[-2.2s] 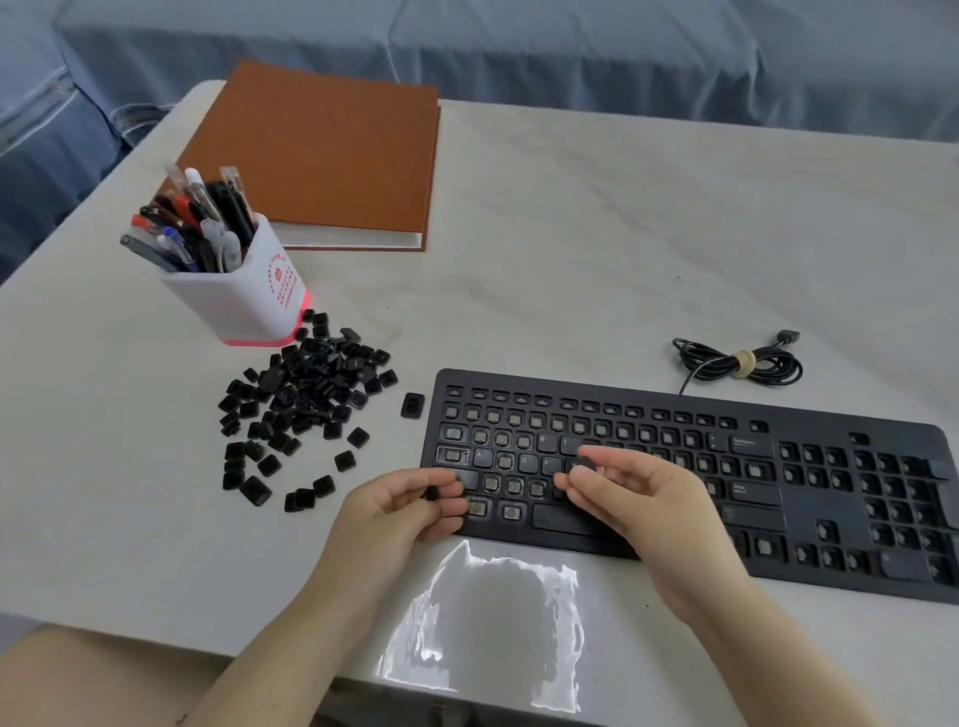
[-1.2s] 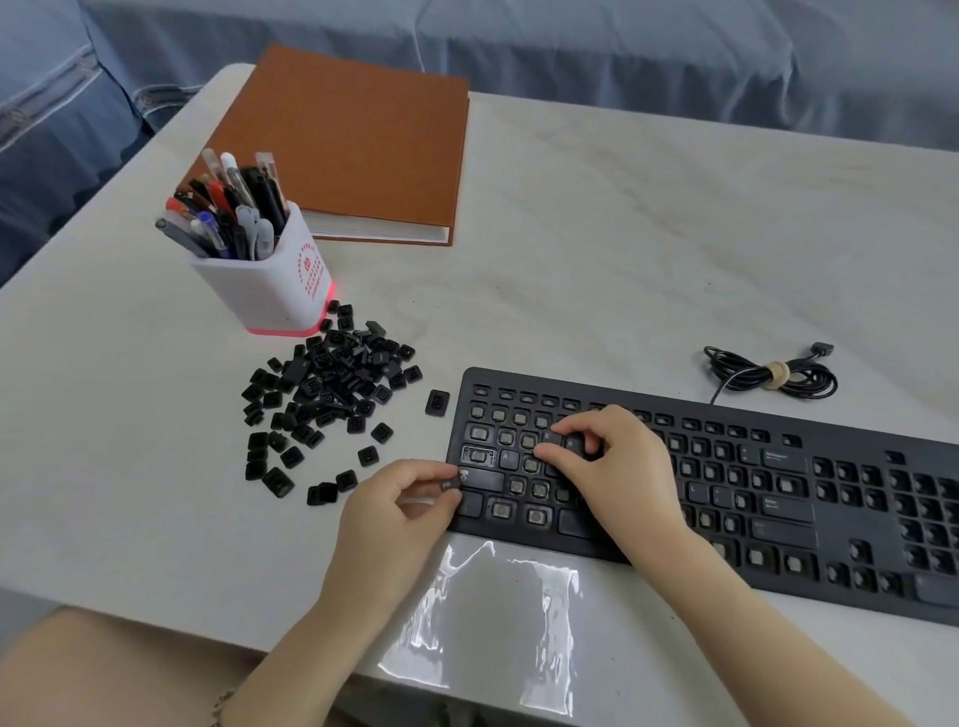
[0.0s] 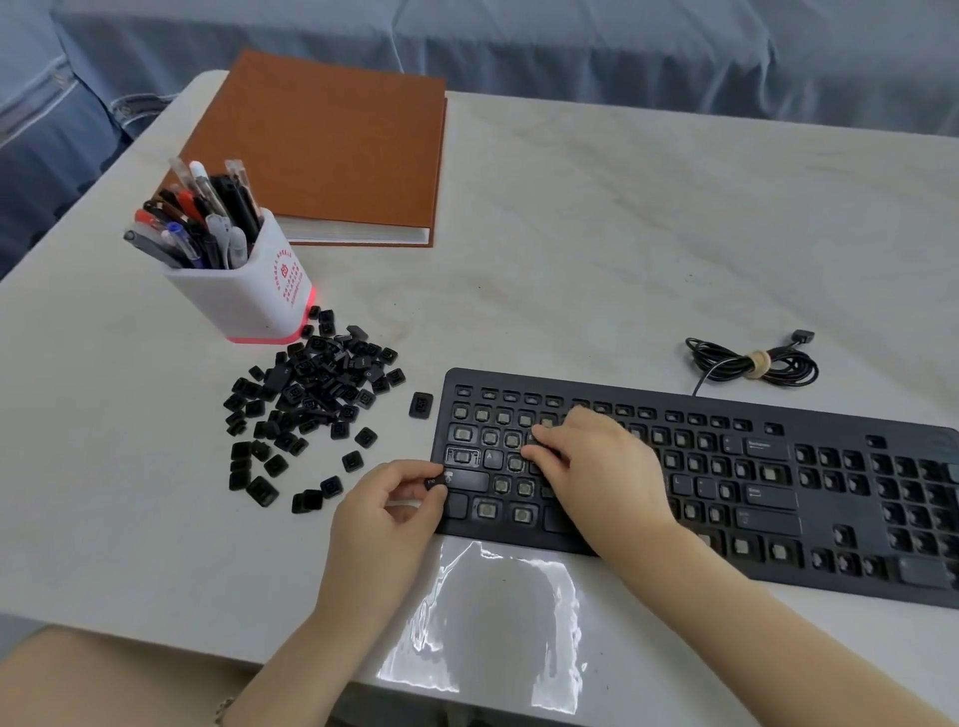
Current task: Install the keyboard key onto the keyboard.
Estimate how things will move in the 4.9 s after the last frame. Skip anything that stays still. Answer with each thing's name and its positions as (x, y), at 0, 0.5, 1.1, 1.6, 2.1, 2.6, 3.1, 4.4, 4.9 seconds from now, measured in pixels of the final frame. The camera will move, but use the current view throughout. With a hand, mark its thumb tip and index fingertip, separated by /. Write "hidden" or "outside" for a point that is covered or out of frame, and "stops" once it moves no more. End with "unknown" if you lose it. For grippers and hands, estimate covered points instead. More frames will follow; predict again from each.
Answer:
small black keycap: (435, 481) (439, 472) (634, 455) (755, 410) (717, 415) (716, 416) (722, 420) stops
black keycap: hidden hidden hidden hidden hidden hidden hidden (783, 448) (872, 532)
left hand: (440, 489)/(450, 471) (446, 480)/(455, 459) (612, 463)/(629, 444) (668, 448)/(653, 415) (665, 447)/(655, 410) (666, 447)/(655, 409) (664, 450)/(682, 418) (613, 460)/(621, 430) (701, 500)/(684, 451)
right hand: (523, 447)/(532, 446) (538, 470)/(534, 446) (607, 449)/(606, 441) (724, 410)/(726, 399) (696, 416)/(691, 405) (694, 412)/(689, 400) (756, 415)/(748, 386) (777, 467)/(778, 435) (855, 539)/(861, 518)

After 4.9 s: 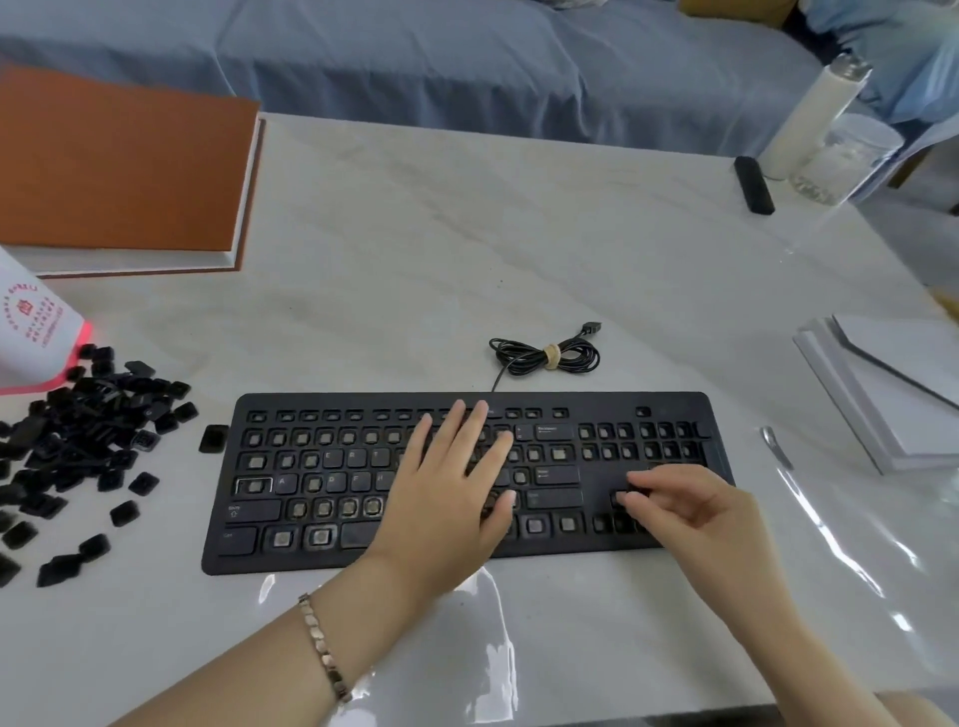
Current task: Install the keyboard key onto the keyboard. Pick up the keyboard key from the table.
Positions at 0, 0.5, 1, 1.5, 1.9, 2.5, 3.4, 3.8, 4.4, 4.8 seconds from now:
black keycap: (124, 513) (124, 513) (124, 513) (124, 513) (124, 513) (124, 513) (124, 513) (139, 513) (197, 454) (211, 493)
black keycap: (144, 484) (144, 484) (144, 484) (144, 484) (144, 484) (144, 484) hidden hidden (229, 478) hidden
black keycap: (66, 567) (66, 567) (66, 567) (66, 567) (66, 567) (66, 567) (66, 567) (74, 558) (65, 546) (101, 532)
left hand: (501, 489)/(494, 445) (511, 489)/(504, 439) (510, 489)/(503, 439) (509, 489)/(502, 439) (510, 488)/(503, 438) (508, 493)/(501, 448) (94, 558)/(88, 528) (96, 553)/(90, 555) (90, 497)/(102, 508) (243, 517)/(224, 466)
right hand: (618, 501)/(616, 481) (625, 508)/(630, 488) (632, 503)/(624, 494) (634, 507)/(625, 489) (629, 508)/(620, 494) (623, 507)/(613, 507) (123, 527)/(102, 484) (148, 497)/(151, 486) (199, 453)/(168, 483) (201, 493)/(194, 537)

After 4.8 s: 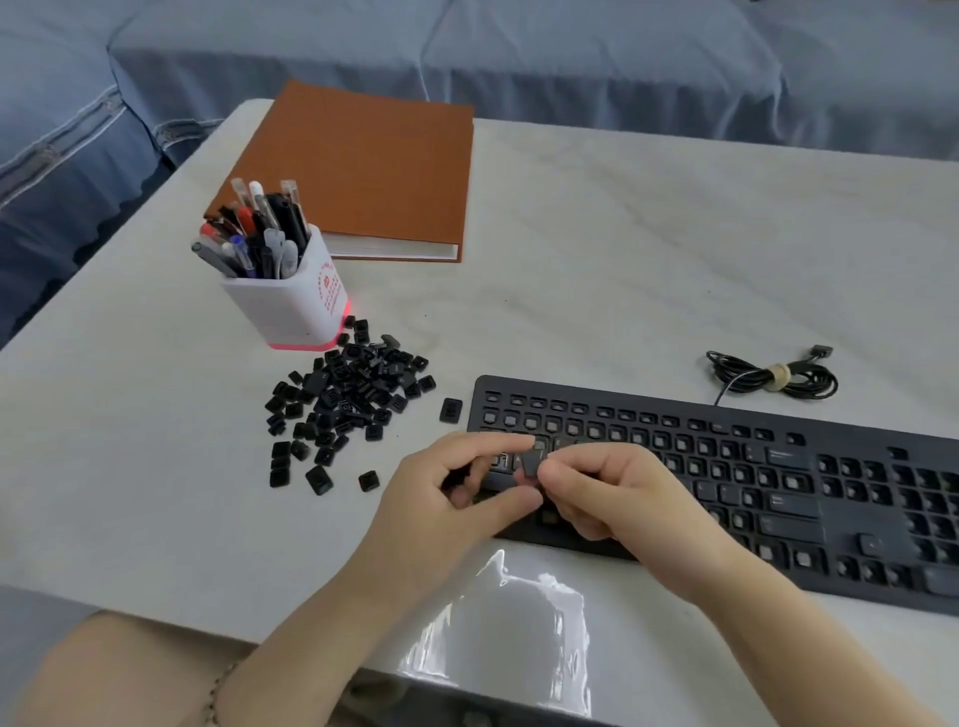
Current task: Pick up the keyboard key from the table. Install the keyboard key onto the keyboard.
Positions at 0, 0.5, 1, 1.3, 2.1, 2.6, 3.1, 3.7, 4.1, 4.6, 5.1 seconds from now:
black keycap: (532, 462) (568, 489) (708, 508) (847, 557) (753, 522) stops
black keycap: (454, 478) hidden hidden hidden hidden (613, 505) (666, 504) (680, 517) (628, 517) (571, 451) (521, 415)
left hand: (554, 488)/(545, 440) (582, 510)/(582, 450) (638, 496)/(665, 481) (655, 491)/(701, 495) (597, 493)/(635, 505) (621, 506)/(634, 501) (703, 521)/(674, 496) (699, 544)/(703, 498) (645, 538)/(648, 493) (465, 407)/(470, 399) (475, 406)/(489, 428)
right hand: (524, 460)/(524, 497) (588, 475)/(541, 473) (709, 504)/(700, 490) (806, 559)/(819, 527) (729, 528)/(735, 504) (742, 524)/(740, 519) (759, 527)/(740, 507) (703, 544)/(692, 509) (622, 518)/(621, 503) (563, 462)/(564, 439) (520, 417)/(521, 401)

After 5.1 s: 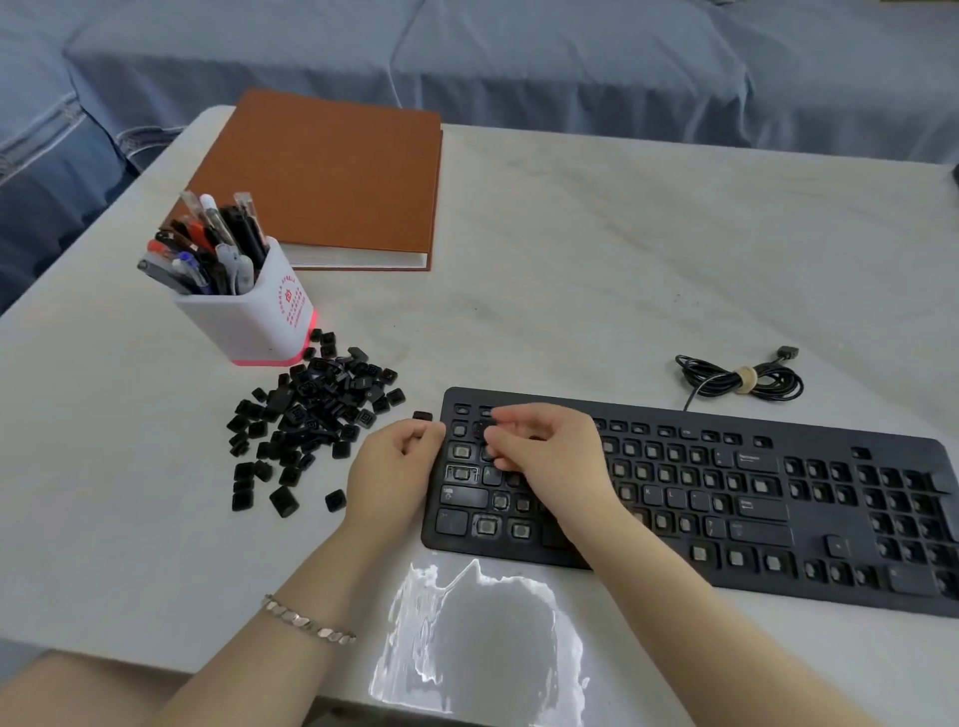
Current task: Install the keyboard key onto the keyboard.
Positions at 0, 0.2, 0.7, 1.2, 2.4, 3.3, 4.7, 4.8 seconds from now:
black keycap: hidden hidden hidden hidden (618, 508) (599, 508) (622, 516) (624, 520)
black keycap: (485, 429) (460, 425) stops
left hand: (441, 419)/(456, 441) (441, 420)/(457, 432) (439, 421)/(452, 432) (440, 421)/(454, 434) (459, 412)/(449, 449) (431, 414)/(435, 407) (525, 479)/(523, 452) (522, 481)/(521, 456)
right hand: (486, 429)/(486, 414) (470, 412)/(463, 407) (468, 411)/(456, 407) (452, 446)/(457, 434) (626, 518)/(582, 510) (588, 518)/(588, 491) (609, 539)/(618, 509) (606, 546)/(617, 512)

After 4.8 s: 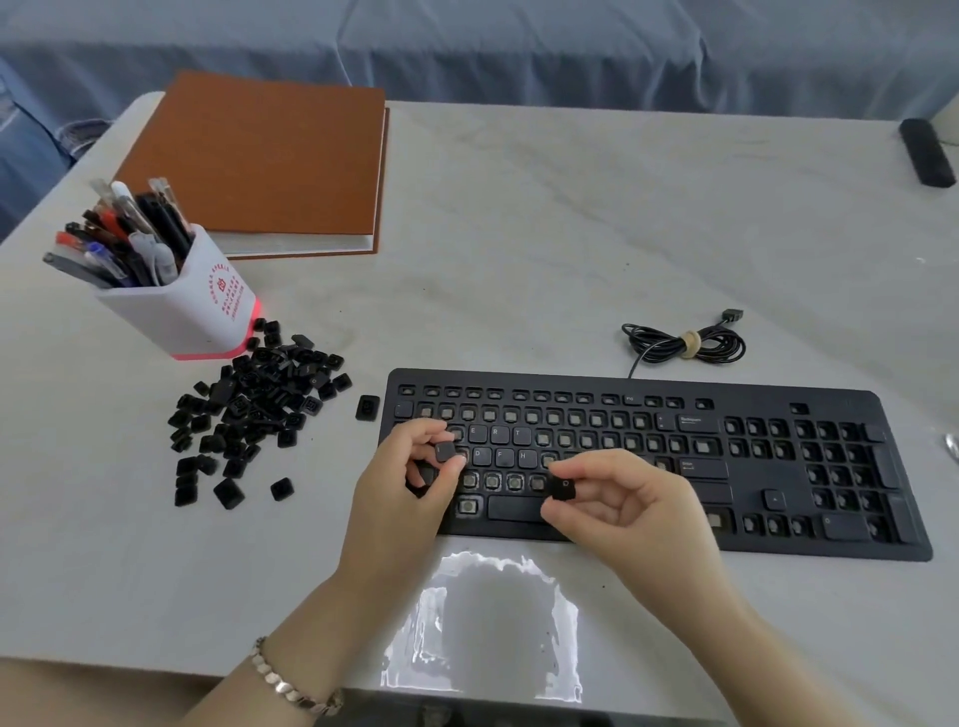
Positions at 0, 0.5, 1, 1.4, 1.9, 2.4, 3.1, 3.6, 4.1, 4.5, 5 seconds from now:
black keycap: (560, 487) (492, 429) (445, 426) (446, 430) (446, 433) (445, 432) (474, 433) stops
black keycap: (445, 450) (372, 470) (365, 469) (365, 467) (364, 463) (360, 459) (397, 464) (535, 478) (610, 435) stops
left hand: (464, 456)/(457, 431) (391, 474)/(384, 454) (385, 472)/(374, 455) (383, 471)/(367, 452) (380, 472)/(355, 444) (374, 475)/(351, 444) (411, 481)/(397, 455) (498, 482)/(509, 456) (467, 470)/(458, 435) stops
right hand: (538, 513)/(544, 478) (479, 438)/(476, 417) (421, 423)/(417, 400) (420, 427)/(413, 403) (422, 424)/(420, 403) (430, 445)/(434, 422) (438, 457)/(430, 448) (539, 482)/(536, 466) (603, 441)/(599, 423) (604, 441)/(599, 429) (608, 443)/(601, 431)

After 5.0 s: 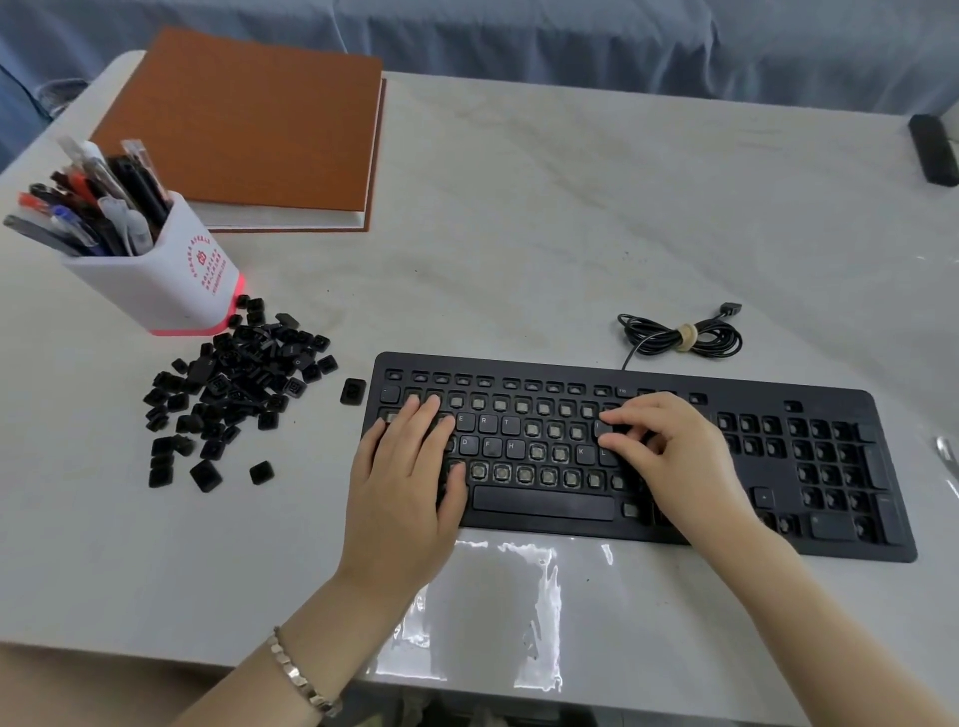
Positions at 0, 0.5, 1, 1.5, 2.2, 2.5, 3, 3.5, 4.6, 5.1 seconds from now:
black keycap: (602, 430) (605, 429) (604, 434) (604, 432) (605, 433) (605, 433) (604, 433) (603, 432) (583, 432) (582, 433)
right hand: (599, 435)/(593, 423) (605, 431)/(602, 411) (611, 437)/(607, 420) (612, 450)/(611, 428) (611, 507)/(605, 439) (611, 454)/(590, 389) (611, 455)/(593, 390) (617, 447)/(588, 389) (582, 427)/(570, 409) (605, 515)/(596, 445)

